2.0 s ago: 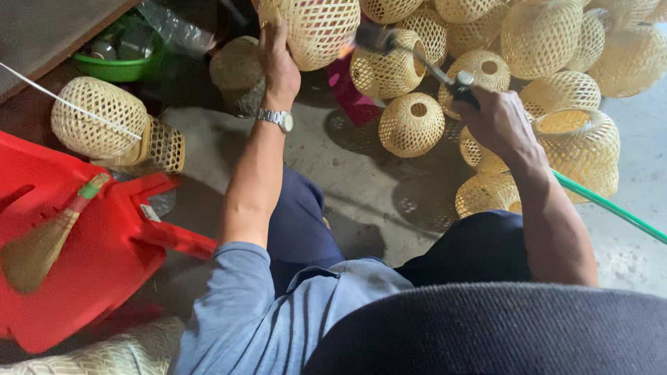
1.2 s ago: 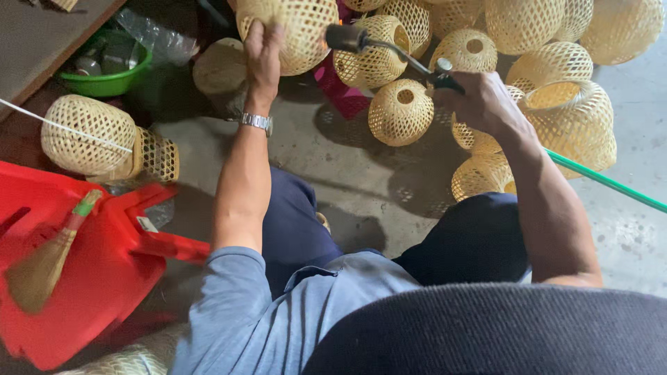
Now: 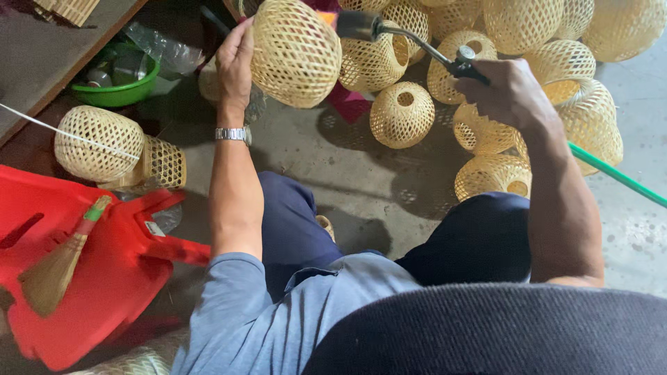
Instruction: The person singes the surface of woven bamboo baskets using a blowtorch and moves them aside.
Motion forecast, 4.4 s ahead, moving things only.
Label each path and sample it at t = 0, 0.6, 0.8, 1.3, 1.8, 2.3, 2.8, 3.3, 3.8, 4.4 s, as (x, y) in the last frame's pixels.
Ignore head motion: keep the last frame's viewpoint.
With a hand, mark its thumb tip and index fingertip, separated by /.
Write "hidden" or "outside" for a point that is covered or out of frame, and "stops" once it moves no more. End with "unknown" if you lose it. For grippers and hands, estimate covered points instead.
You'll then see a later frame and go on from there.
gas blowtorch with green hose: (443, 59) (447, 66) (450, 64) (447, 57) (442, 63) (431, 64) (420, 69) (440, 58) (443, 57) (438, 72)
woven bamboo basket: (295, 52) (282, 67) (279, 66) (278, 41) (282, 40) (284, 30) (291, 28) (287, 29) (280, 38) (279, 43)
left hand: (249, 34)/(256, 17) (221, 45)/(237, 37) (237, 55)/(247, 43) (235, 48)/(250, 35) (238, 52)/(257, 39) (238, 44)/(259, 32) (247, 37)/(253, 30) (232, 35)/(237, 19) (223, 44)/(234, 29) (220, 50)/(233, 34)
right hand: (461, 84)/(467, 84) (472, 89)/(479, 92) (468, 85)/(475, 92) (468, 82)/(470, 82) (460, 89)/(463, 80) (444, 88)/(451, 81) (441, 91)/(447, 85) (456, 83)/(461, 81) (455, 84)/(459, 74) (456, 92)/(459, 91)

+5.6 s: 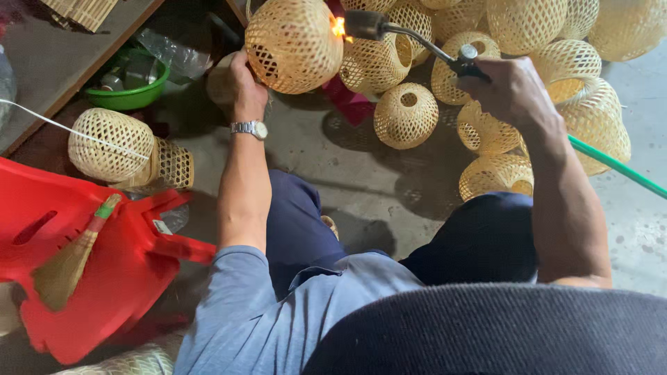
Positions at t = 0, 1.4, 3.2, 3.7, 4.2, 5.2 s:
gas blowtorch with green hose: (446, 58) (581, 20) hidden hidden hidden (438, 49)
woven bamboo basket: (294, 44) (374, 35) (444, 25) stops
woven bamboo basket: (112, 145) (112, 145) (97, 159) (98, 152) (129, 105) (316, 11)
left hand: (245, 47)/(257, 40) (352, 37)/(341, 8) (104, 158)/(107, 162) (105, 169)/(101, 155) (155, 125)/(155, 119) (297, 27)/(300, 27)
right hand: (460, 84)/(463, 72) (567, 36)/(570, 50) unknown

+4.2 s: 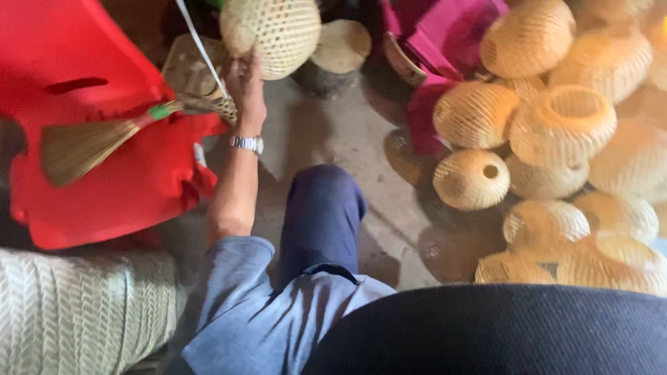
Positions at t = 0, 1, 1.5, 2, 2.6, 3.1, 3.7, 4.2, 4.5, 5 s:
gas blowtorch with green hose: hidden (568, 142) (578, 141) (596, 141) (600, 139) (601, 148) (621, 164) (627, 155) (631, 151) (613, 142)
woven bamboo basket: (270, 33) (490, 44) (490, 39) (508, 40) (513, 42) (518, 53) (472, 82) (494, 55) (496, 39) (491, 27)
left hand: (254, 53)/(253, 46) (437, 38)/(434, 38) (453, 48)/(433, 43) (464, 58)/(446, 45) (460, 64)/(454, 47) (447, 56)/(440, 42) (400, 25)/(416, 28) (414, 35)/(439, 42) (418, 26)/(446, 39) (412, 24)/(434, 32)
right hand: (657, 153)/(658, 144) (570, 171)/(585, 168) (575, 167)/(585, 165) (580, 166)/(592, 165) (588, 166)/(599, 162) (601, 174)/(605, 170) (631, 198)/(630, 210) (629, 190)/(625, 196) (627, 185)/(623, 185) (605, 175)/(607, 169)

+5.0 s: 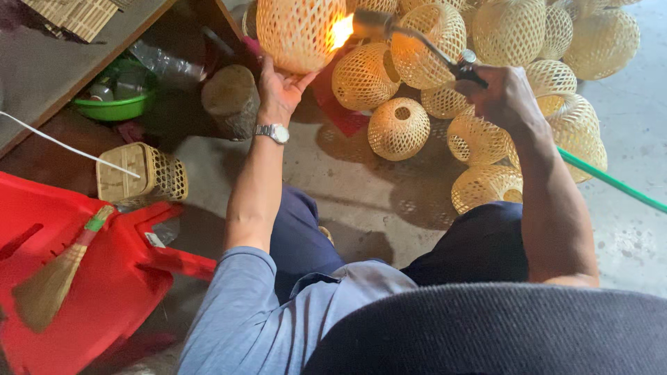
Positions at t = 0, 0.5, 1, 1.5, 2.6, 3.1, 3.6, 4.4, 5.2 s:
gas blowtorch with green hose: (448, 60) (444, 59) (442, 62) (455, 24) (449, 15) (451, 27) (441, 31) (438, 41) outside
woven bamboo basket: (301, 27) (310, 28) (311, 23) (297, 32) (300, 39) (292, 32) (287, 25) (283, 22) (311, 43)
left hand: (264, 52)/(289, 48) (286, 46)/(294, 48) (301, 41)/(293, 51) (242, 45)/(262, 37) (242, 45)/(262, 38) (237, 47)/(257, 35) (244, 44)/(256, 39) (235, 46)/(262, 41) (253, 48)/(288, 46)
right hand: (458, 88)/(461, 83) (452, 84)/(457, 73) (457, 80)/(464, 73) (475, 48)/(478, 45) (469, 41)/(473, 38) (469, 49)/(478, 50) (460, 52)/(467, 53) (454, 59)/(464, 66) (465, 41)/(481, 32)

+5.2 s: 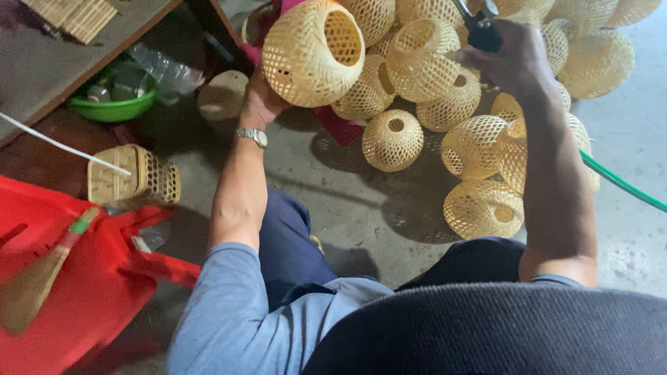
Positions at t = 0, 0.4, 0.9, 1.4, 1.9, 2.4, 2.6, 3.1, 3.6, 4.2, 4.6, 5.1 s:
gas blowtorch with green hose: (471, 17) (456, 18) (445, 25) (432, 29) (430, 34) (420, 39) (416, 58) (436, 69) (442, 64) (452, 76) (456, 88) (444, 83)
woven bamboo basket: (313, 53) (388, 79) (404, 95) (385, 77) (311, 43) (284, 32) (285, 31) (289, 24) (290, 28) (294, 51) (297, 67) (306, 69)
left hand: (255, 55)/(291, 54) (340, 87)/(358, 81) (349, 87)/(340, 61) (398, 117)/(387, 101) (276, 47)/(281, 47) (250, 53)/(263, 48) (250, 57)/(263, 49) (253, 53)/(270, 41) (254, 51)/(274, 39) (247, 52)/(263, 43) (238, 54)/(255, 49) (263, 46)/(274, 57)
right hand: (460, 56)/(476, 48) (436, 71)/(469, 44) (448, 62)/(466, 50) (442, 54)/(458, 53) (446, 64)/(453, 60) (432, 72)/(444, 67) (432, 75)/(445, 67) (444, 95)/(456, 88) (449, 96)/(458, 92) (468, 101)/(472, 105) (474, 107)/(483, 119) (461, 103)/(471, 113)

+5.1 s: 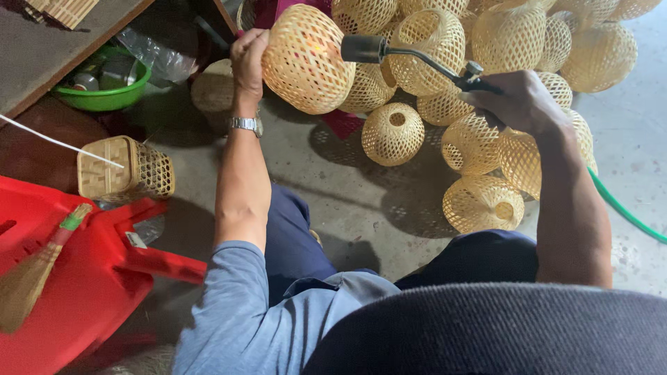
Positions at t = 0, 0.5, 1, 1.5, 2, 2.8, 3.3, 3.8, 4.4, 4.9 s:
gas blowtorch with green hose: (451, 75) (454, 71) (454, 72) (428, 72) (417, 78) (445, 65) (443, 65) (447, 75) (424, 84) (442, 77)
woven bamboo basket: (307, 59) (313, 59) (309, 46) (315, 40) (301, 35) (290, 30) (287, 41) (285, 55) (287, 35) (288, 46)
left hand: (263, 35)/(274, 46) (279, 41)/(284, 48) (256, 34)/(269, 30) (270, 39)/(282, 41) (261, 42)/(277, 39) (237, 40)/(254, 29) (226, 45)/(242, 33) (231, 49)/(247, 41) (243, 44)/(251, 36) (231, 38)/(242, 28)
right hand: (468, 96)/(477, 106) (463, 90)/(474, 99) (466, 91)/(476, 101) (445, 93)/(450, 83) (435, 99)/(446, 93) (458, 91)/(464, 82) (457, 91)/(462, 83) (461, 100)/(466, 89) (446, 101)/(449, 90) (459, 101)/(463, 90)

